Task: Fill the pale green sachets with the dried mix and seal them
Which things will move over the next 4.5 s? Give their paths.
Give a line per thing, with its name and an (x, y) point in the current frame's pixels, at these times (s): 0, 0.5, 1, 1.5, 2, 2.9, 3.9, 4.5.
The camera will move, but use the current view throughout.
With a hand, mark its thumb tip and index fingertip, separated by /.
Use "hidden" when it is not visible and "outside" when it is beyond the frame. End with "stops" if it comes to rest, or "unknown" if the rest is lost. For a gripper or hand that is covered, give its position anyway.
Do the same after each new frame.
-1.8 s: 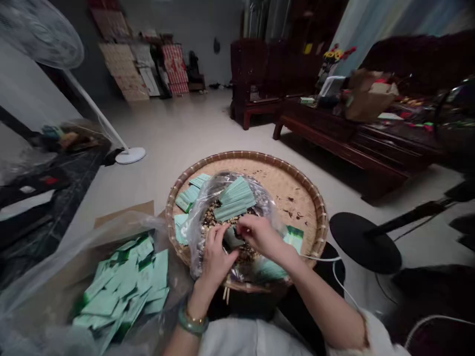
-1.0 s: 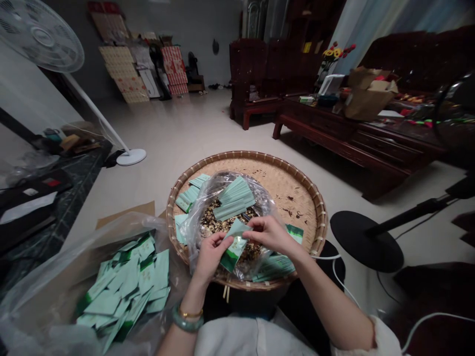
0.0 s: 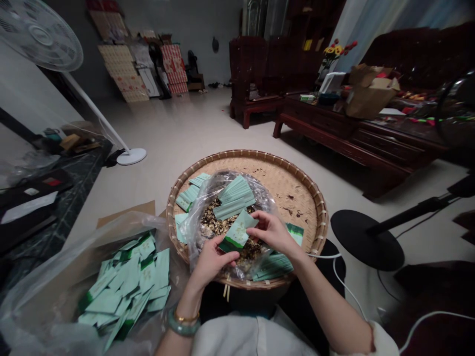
pale green sachet: (237, 232) (238, 236) (239, 246) (233, 243) (229, 241) (239, 246) (235, 248) (235, 251)
black handheld heat sealer: hidden hidden hidden (254, 222) (257, 222) (251, 224) (251, 231) (250, 231)
left hand: (241, 255)/(237, 244) (239, 239)/(239, 235) (237, 236)/(237, 237) (242, 240)/(241, 237) (240, 244)/(238, 233) (242, 240)/(246, 241) (236, 225)/(241, 227) (243, 238)/(241, 244)
right hand: (244, 231)/(247, 224) (241, 235)/(246, 239) (244, 235)/(243, 215) (253, 225)/(251, 213) (259, 231)/(256, 217) (256, 230)/(249, 224) (257, 236)/(250, 229) (255, 239)/(250, 230)

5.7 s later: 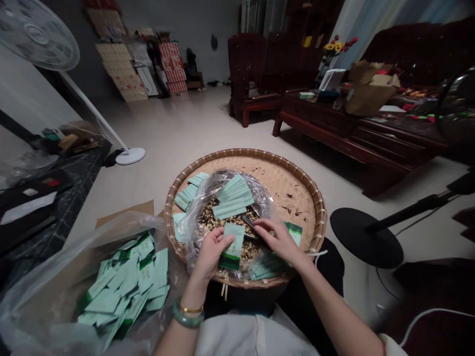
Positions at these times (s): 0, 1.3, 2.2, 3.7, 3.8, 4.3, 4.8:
pale green sachet: (232, 246) (106, 303) stops
pale green sachet: hidden hidden (236, 232) (217, 222) (219, 222) (228, 231) (229, 236)
pale green sachet: hidden hidden (237, 225) (241, 185) (234, 179) (238, 182) (238, 182)
left hand: (238, 236)/(235, 231) (214, 226)/(233, 225) (235, 235)/(233, 225) (214, 228)/(213, 232) (216, 229)/(213, 233) (225, 232)/(223, 235) (221, 235)/(220, 234)
right hand: (255, 228)/(251, 227) (238, 210)/(238, 195) (246, 220)/(240, 208) (250, 187)/(252, 182) (246, 186)/(250, 177) (238, 221)/(228, 213) (248, 237)/(241, 238)

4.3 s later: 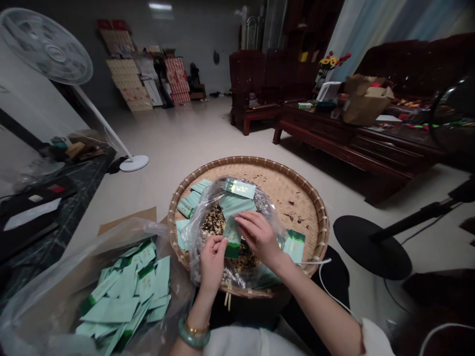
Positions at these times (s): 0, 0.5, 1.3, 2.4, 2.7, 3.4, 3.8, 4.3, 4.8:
pale green sachet: (232, 237) (233, 243) (251, 252) (238, 240) (229, 239) (224, 239) (225, 240) (234, 244) (241, 246)
left hand: (229, 238)/(227, 241) (225, 241)/(223, 241) (240, 251)/(243, 242) (235, 248)/(237, 230) (228, 241)/(226, 230) (224, 244)/(215, 221) (223, 245)/(220, 226) (223, 241)/(227, 233) (236, 241)/(240, 240)
right hand: (241, 227)/(232, 219) (251, 243)/(245, 244) (258, 255)/(249, 250) (252, 238)/(245, 239) (253, 256)/(246, 248) (237, 263)/(227, 251) (241, 257)/(234, 252) (247, 252)/(244, 246) (242, 239)/(239, 232)

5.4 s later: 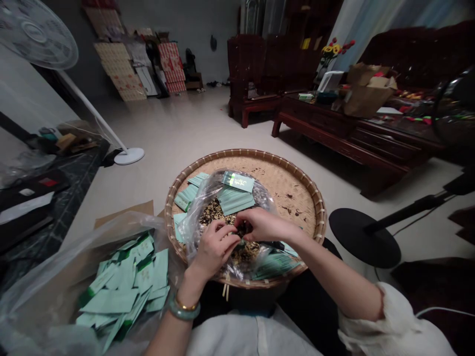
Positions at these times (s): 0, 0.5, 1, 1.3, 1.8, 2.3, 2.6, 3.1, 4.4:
pale green sachet: (238, 237) (239, 239) (241, 247) (239, 239) (238, 229) (239, 231) (244, 233) (246, 240) (237, 247)
right hand: (248, 239)/(236, 232) (244, 222)/(232, 221) (245, 241)/(243, 243) (250, 238)/(248, 230) (254, 221)/(256, 225) (252, 222)/(254, 224) (255, 219)/(258, 215) (255, 221)/(259, 217) (242, 233)/(248, 235)

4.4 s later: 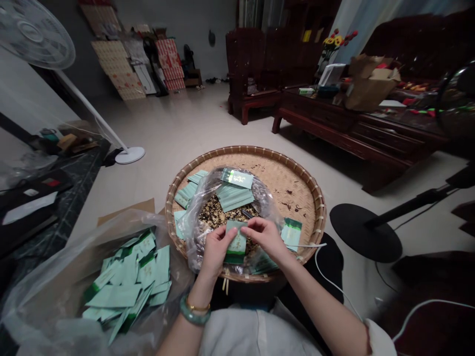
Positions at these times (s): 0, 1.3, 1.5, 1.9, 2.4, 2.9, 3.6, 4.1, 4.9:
black handheld heat sealer: hidden (258, 217) (255, 220) (247, 225) (251, 215) (249, 219) (250, 223) (247, 228) (249, 228)
left hand: (238, 229)/(238, 231) (244, 238)/(241, 233) (248, 241)/(244, 236) (251, 244)/(247, 241) (243, 237)/(241, 239) (242, 236)/(240, 237) (239, 233)/(237, 226) (236, 227)/(235, 220) (236, 232)/(233, 227)
right hand: (240, 229)/(246, 231) (257, 224)/(255, 211) (259, 229)/(253, 215) (250, 231)/(242, 224) (254, 222)/(248, 215) (252, 225)/(247, 215) (252, 229)/(247, 220) (249, 235)/(243, 223) (252, 242)/(247, 225)

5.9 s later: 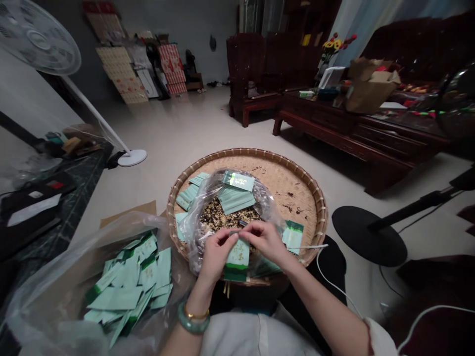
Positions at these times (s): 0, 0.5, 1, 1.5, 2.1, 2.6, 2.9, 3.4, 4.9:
pale green sachet: (239, 181) (239, 181) (238, 181) (235, 198) (236, 232) (235, 234) (238, 233) (241, 236) (227, 233)
left hand: (239, 236)/(238, 229) (236, 234)/(241, 233) (184, 237)/(179, 220) (216, 233)/(196, 215) (231, 240)/(230, 235) (230, 241)/(228, 236) (232, 243)/(230, 238) (229, 240)/(233, 232) (230, 243)/(222, 227)
right hand: (239, 232)/(239, 236) (244, 235)/(249, 238) (248, 195)/(248, 188) (248, 197)/(244, 198) (250, 220)/(243, 210) (251, 224)/(243, 215) (248, 222)/(250, 224) (243, 244)/(239, 242) (256, 222)/(236, 209)

